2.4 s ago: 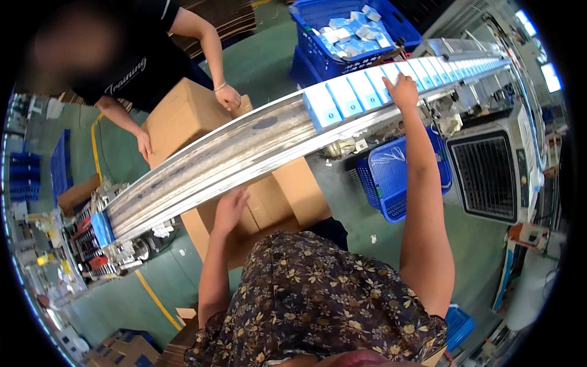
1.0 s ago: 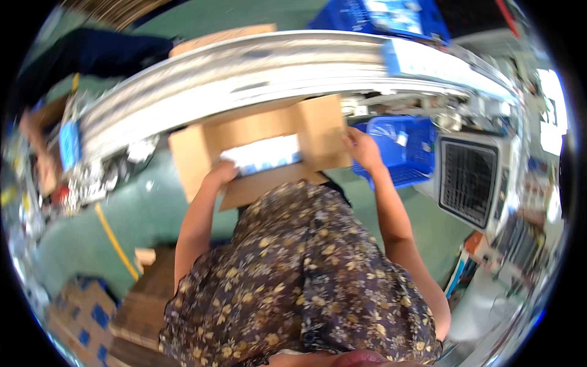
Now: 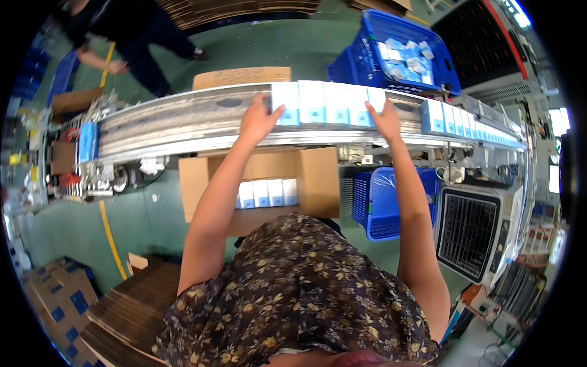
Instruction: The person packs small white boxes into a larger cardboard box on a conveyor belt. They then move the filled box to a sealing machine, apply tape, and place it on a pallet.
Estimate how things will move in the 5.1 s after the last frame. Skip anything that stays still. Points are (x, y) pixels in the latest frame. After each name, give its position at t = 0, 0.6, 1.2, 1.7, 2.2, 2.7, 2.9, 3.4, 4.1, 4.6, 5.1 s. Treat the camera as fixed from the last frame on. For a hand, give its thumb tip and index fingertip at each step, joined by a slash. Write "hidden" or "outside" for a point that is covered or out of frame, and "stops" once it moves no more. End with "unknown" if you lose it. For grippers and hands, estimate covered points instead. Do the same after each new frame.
row of small white-and-blue boxes: (328, 104) (240, 198) (255, 168) (266, 172) (276, 172) (286, 172) (292, 171) (298, 170) (281, 166) stops
row of small white-and-blue boxes: (449, 120) (449, 120) (449, 120) (449, 120) (449, 120) (449, 120) (449, 120) (449, 120) (350, 108) (312, 103) (292, 193)
left hand: (285, 109)/(264, 101) (213, 216)/(174, 194) (245, 202)/(248, 182) (252, 182)/(250, 168) (257, 181)/(259, 166) (268, 175)/(270, 164) (272, 174)/(275, 164) (280, 175)/(280, 164) (323, 114)/(301, 97) (278, 106)/(248, 92) (278, 213)/(266, 201)
right hand: (365, 104)/(380, 100) (291, 205)/(325, 183) (270, 191)/(274, 180) (275, 165)/(280, 156) (285, 177)/(286, 168) (293, 183)/(290, 163) (304, 182)/(300, 159) (311, 176)/(302, 165) (389, 120)/(403, 110) (358, 113)/(383, 91) (348, 198)/(355, 193)

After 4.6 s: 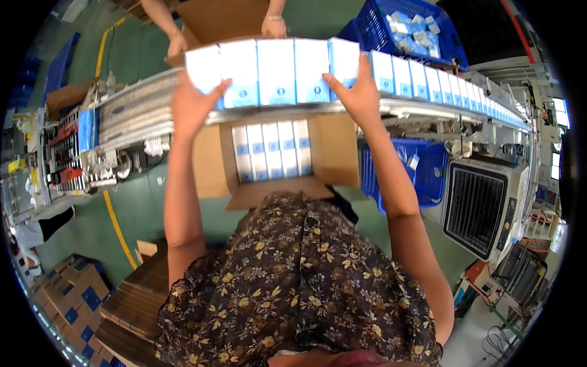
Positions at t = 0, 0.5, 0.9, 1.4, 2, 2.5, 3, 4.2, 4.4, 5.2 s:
row of small white-and-blue boxes: (274, 72) (275, 169) (261, 175) (261, 175) (261, 175) (261, 175) (261, 175) hidden hidden hidden
row of small white-and-blue boxes: (408, 79) (408, 79) (408, 79) (340, 74) (207, 128) (253, 144) (258, 144) (253, 148) stops
row of small white-and-blue boxes: hidden hidden (444, 87) (444, 87) (444, 87) (444, 87) (444, 87) (224, 175) (266, 182) (255, 182)
row of small white-and-blue boxes: hidden hidden hidden hidden hidden hidden hidden (397, 85) (397, 85) (356, 73)
left hand: (229, 82)/(201, 72) (260, 191)/(250, 179) (247, 187)/(244, 179) (269, 77)/(255, 66) (185, 151)/(125, 129) (244, 184)/(242, 158) (243, 172)/(236, 147) (195, 176)/(153, 153) (237, 197)/(228, 190) (277, 81)/(270, 73)
right hand: (325, 77)/(357, 51) (332, 173)/(342, 167) (385, 119)/(391, 108) (369, 70)/(401, 70) (330, 149)/(379, 125) (283, 175)/(284, 155) (278, 158)/(277, 151) (301, 158)/(329, 129) (313, 194)/(320, 185) (387, 65)/(416, 64)

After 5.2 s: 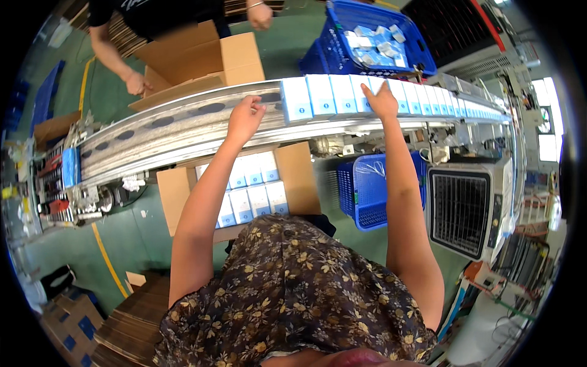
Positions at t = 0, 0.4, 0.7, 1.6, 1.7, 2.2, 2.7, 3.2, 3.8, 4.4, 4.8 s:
brown cardboard box: (242, 190) (242, 190) (242, 190) (234, 192) (229, 194) (228, 190) (181, 210) (129, 256) (61, 200) (47, 184) (45, 193)
row of small white-and-blue boxes: (334, 95) (248, 106) (203, 153) (239, 172) (239, 172) hidden hidden hidden hidden hidden hidden
left hand: (266, 107)/(259, 101) (221, 111)/(192, 107) (188, 173)/(141, 152) (191, 213)/(173, 204) (215, 213)/(197, 195) (219, 207)/(204, 189) (152, 206)/(144, 209) (115, 261)/(124, 267) (57, 195)/(52, 195) (67, 202)/(63, 195) (75, 302)/(72, 308)
right hand: (360, 85)/(386, 81) (289, 95)/(312, 80) (305, 160)/(349, 133) (308, 194)/(323, 178) (283, 225)/(287, 193) (266, 190)/(277, 168) (241, 180)/(246, 181) (157, 212)/(163, 217) (92, 179)/(97, 182) (67, 161)/(73, 159) (108, 212)/(112, 210)

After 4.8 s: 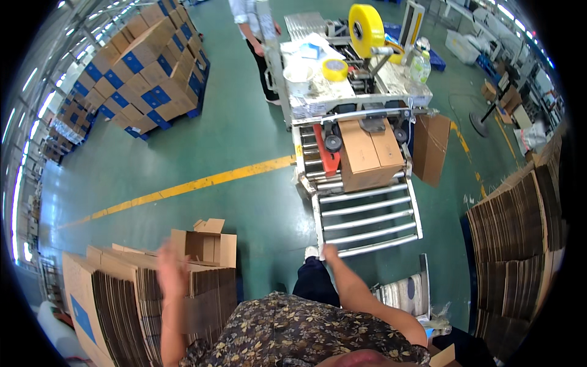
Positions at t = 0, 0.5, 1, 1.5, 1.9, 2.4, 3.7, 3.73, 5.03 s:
brown cardboard box: (84, 307) (95, 348) outside hidden hidden outside outside outside outside
left hand: (187, 259)/(172, 242) (119, 341)/(106, 335) (117, 351)/(111, 347) outside outside outside outside outside outside
right hand: (320, 246)/(322, 248) (293, 325)/(298, 320) (288, 362)/(293, 354) outside outside outside outside outside outside

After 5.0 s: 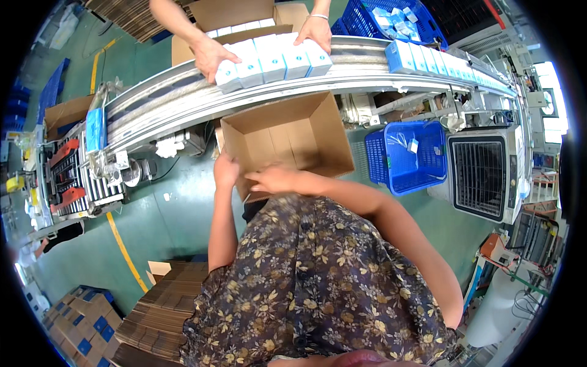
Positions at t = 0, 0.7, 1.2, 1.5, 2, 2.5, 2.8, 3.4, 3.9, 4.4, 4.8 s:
brown cardboard box: (284, 145) (286, 145) (292, 133) (292, 136) stops
left hand: (235, 158)/(230, 146) (217, 160)/(202, 160) (241, 164)/(239, 149) (241, 160)/(230, 147) (245, 172)/(228, 160) stops
right hand: (257, 185)/(259, 175) (337, 145)/(347, 126) stops

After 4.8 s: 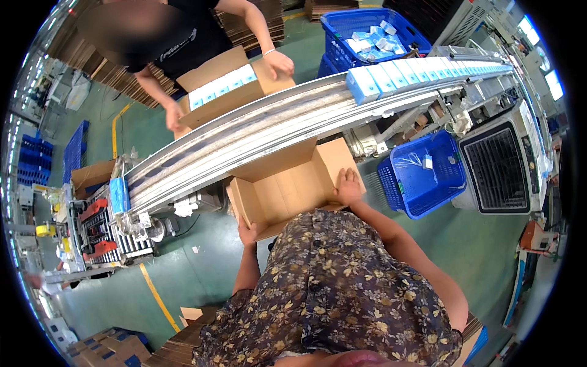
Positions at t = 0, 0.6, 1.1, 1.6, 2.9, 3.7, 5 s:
row of small white-and-blue boxes: (390, 78) (390, 78) (349, 74) (244, 111) (295, 201) stops
row of small white-and-blue boxes: hidden hidden (405, 72) (405, 72) (365, 89) (248, 171) (288, 181)
left hand: (254, 222)/(240, 213) (236, 215)/(227, 212) (285, 127)/(275, 122) (219, 133)/(187, 124) (298, 161)/(299, 158) (231, 210)/(175, 200) (275, 209)/(272, 194)
right hand: (333, 189)/(343, 169) (392, 93)/(396, 87) (371, 78)/(385, 72) (300, 104)/(318, 77) (393, 75)/(405, 71) (329, 167)/(354, 138) (310, 189)/(307, 186)

